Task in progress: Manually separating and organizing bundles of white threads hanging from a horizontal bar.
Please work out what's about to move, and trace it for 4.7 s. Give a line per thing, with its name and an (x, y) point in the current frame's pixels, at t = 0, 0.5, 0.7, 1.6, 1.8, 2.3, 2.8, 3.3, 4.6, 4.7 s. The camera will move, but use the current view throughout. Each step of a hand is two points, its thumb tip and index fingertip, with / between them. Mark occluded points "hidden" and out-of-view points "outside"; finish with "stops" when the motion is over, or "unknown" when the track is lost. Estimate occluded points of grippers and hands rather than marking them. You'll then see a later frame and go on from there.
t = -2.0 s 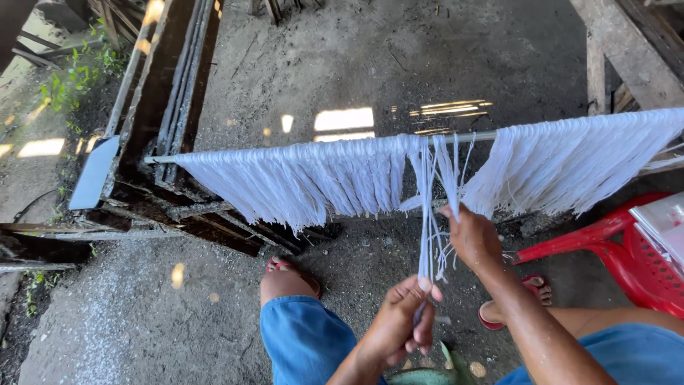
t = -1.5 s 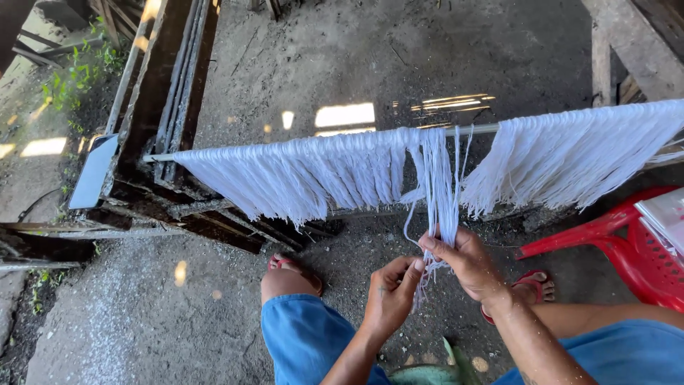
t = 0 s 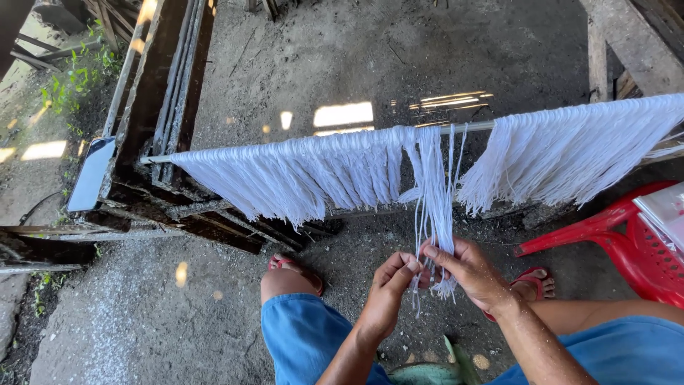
white thread bundle: (437, 203) (442, 201) (441, 208) (427, 196) (424, 192) (422, 197) (469, 186) (499, 185) hidden hidden
white thread bundle: (415, 171) (415, 171) (415, 171) (415, 171) (415, 171) (415, 171) (415, 171) (471, 151) (449, 196) (448, 196)
left hand: (417, 262)/(422, 274) (445, 297)/(447, 311) (404, 271)/(413, 275) (444, 213)/(442, 220) (438, 211)/(440, 221) (434, 224)/(437, 233) (498, 253)/(503, 264) (477, 165)/(460, 143) (445, 210)/(444, 213) (447, 209)/(445, 213)
right hand: (428, 251)/(420, 253) (436, 248)/(428, 260) (442, 266)/(441, 287) (452, 205)/(441, 202) (455, 206)/(456, 216) (453, 226)/(450, 238) (465, 210)/(454, 209) (507, 232)/(496, 245) (457, 166)/(453, 162) (449, 155)/(449, 153)

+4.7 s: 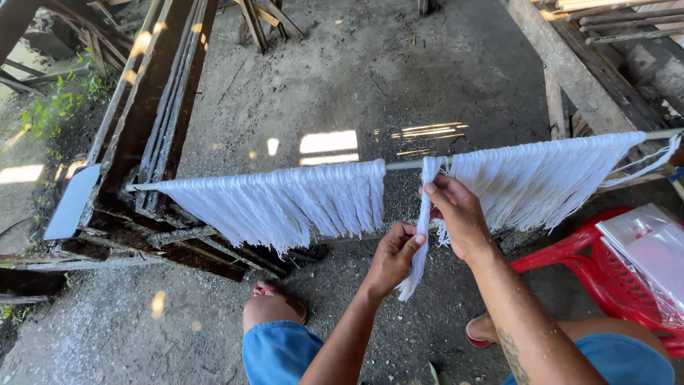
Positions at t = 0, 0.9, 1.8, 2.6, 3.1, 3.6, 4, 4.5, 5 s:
white thread bundle: (422, 222) (425, 177) (419, 192) (425, 201) (428, 186) (439, 190) (430, 215) (431, 217) (433, 221)
white thread bundle: hidden hidden (389, 179) (392, 210) (387, 208) (386, 212) (400, 196) stops
left hand: (424, 235)/(422, 238) (428, 168)/(420, 171) (407, 182)/(408, 191) (392, 226)/(409, 238) (394, 233)/(408, 248) (382, 228)/(404, 240) (405, 234)/(394, 217) (421, 231)/(420, 236) (426, 244)/(435, 262)
right hand: (423, 184)/(423, 182) (433, 176)/(441, 177) (412, 183)/(410, 188) (413, 235)/(412, 255) (414, 217)/(424, 226) (428, 189)/(436, 212) (425, 250)/(426, 277) (439, 254)/(438, 253) (423, 247)/(421, 255)

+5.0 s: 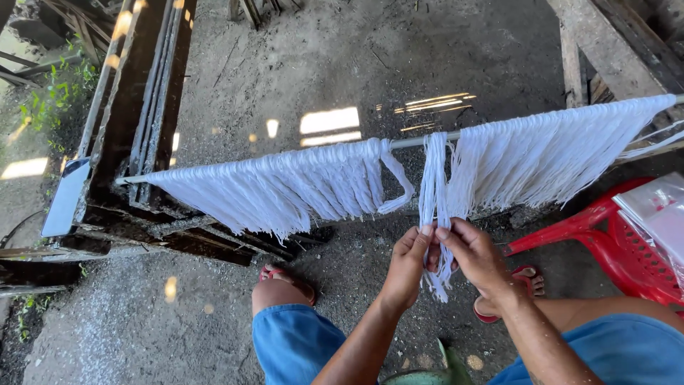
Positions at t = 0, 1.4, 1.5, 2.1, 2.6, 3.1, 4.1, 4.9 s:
white thread bundle: (434, 203) (425, 202) (415, 198) (425, 209) (420, 209) (423, 210) (424, 202) (409, 205)
left hand: (429, 225)/(439, 243) (421, 222)/(423, 231) (405, 217)/(410, 220) (441, 238)/(439, 245) (434, 241)/(432, 252) (444, 245)/(443, 250) (440, 216)/(441, 223) (411, 225)/(413, 232)
right hand: (427, 229)/(424, 236) (460, 230)/(455, 229) (475, 229)/(472, 229) (445, 266)/(445, 276) (471, 261)/(461, 261) (449, 269)/(442, 270) (463, 226)/(464, 225) (419, 211)/(417, 211)

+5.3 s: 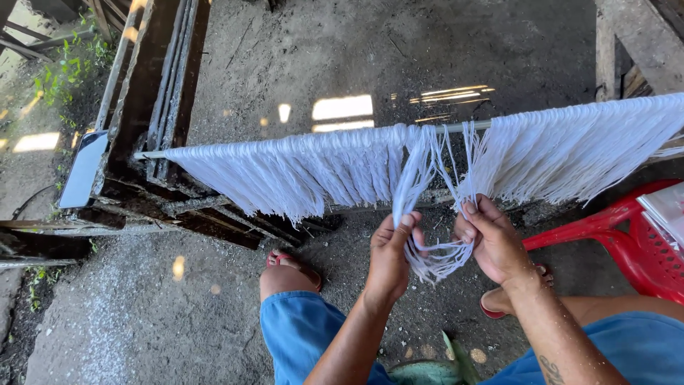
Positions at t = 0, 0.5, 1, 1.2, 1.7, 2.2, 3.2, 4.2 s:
white thread bundle: (415, 192) (435, 194) (435, 188) (434, 190) (435, 192) (416, 198) (430, 193) (424, 198)
left hand: (410, 218)/(418, 219) (442, 217)/(440, 216) (442, 207)/(442, 210) (444, 208)/(442, 210) (444, 220)/(443, 224) (420, 233)/(423, 241) (430, 232)/(425, 235) (427, 241)/(416, 245)
right hand: (467, 205)/(466, 213) (453, 219)/(446, 232) (449, 198)/(451, 204) (451, 197)/(445, 200) (444, 207)/(440, 212) (467, 210)/(453, 209) (448, 210)/(432, 211) (417, 231)/(413, 231)

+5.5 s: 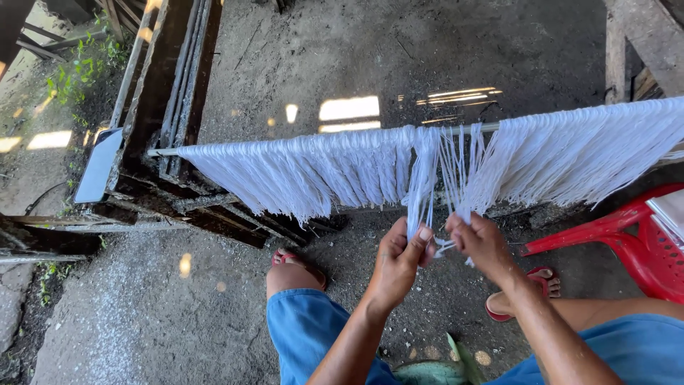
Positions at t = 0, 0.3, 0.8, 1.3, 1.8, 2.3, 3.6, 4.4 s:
white thread bundle: (433, 192) (427, 192) (439, 189) (445, 192) (441, 193) (426, 193) (452, 198) (456, 185)
left hand: (428, 231)/(432, 239) (422, 252)/(419, 262) (427, 222)/(425, 224) (412, 216)/(410, 225) (437, 216)/(433, 221) (424, 226)/(421, 235) (393, 237)/(398, 243) (417, 254)/(421, 264)
right hand: (457, 216)/(451, 234) (438, 224)/(435, 231) (436, 209)/(434, 214) (459, 210)/(459, 214) (446, 220)/(439, 222) (460, 196)/(446, 196) (461, 228)/(456, 231) (452, 212)/(461, 217)

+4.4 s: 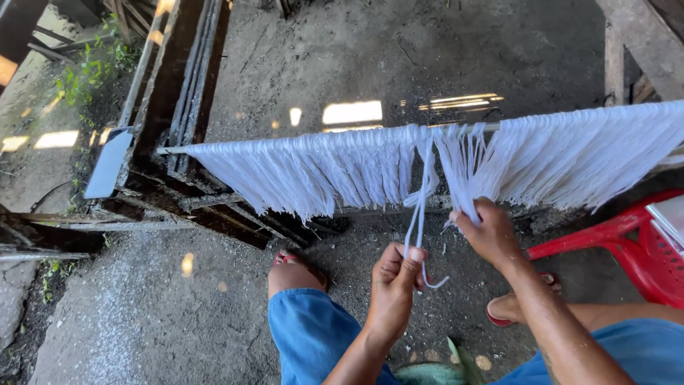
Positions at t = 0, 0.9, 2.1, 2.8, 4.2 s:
white thread bundle: (457, 187) (449, 201) (447, 202) (451, 191) hidden
white thread bundle: (425, 171) (425, 171) (425, 171) (425, 171) (448, 189)
left hand: (420, 253)/(423, 263) (410, 257)/(409, 268) (423, 249)/(420, 257) (438, 283)/(436, 293) (386, 201)/(393, 205)
right hand: (454, 214)/(462, 219) (439, 235)/(433, 242) (426, 243)/(427, 248) (449, 216)/(447, 222) (486, 193)/(479, 211)

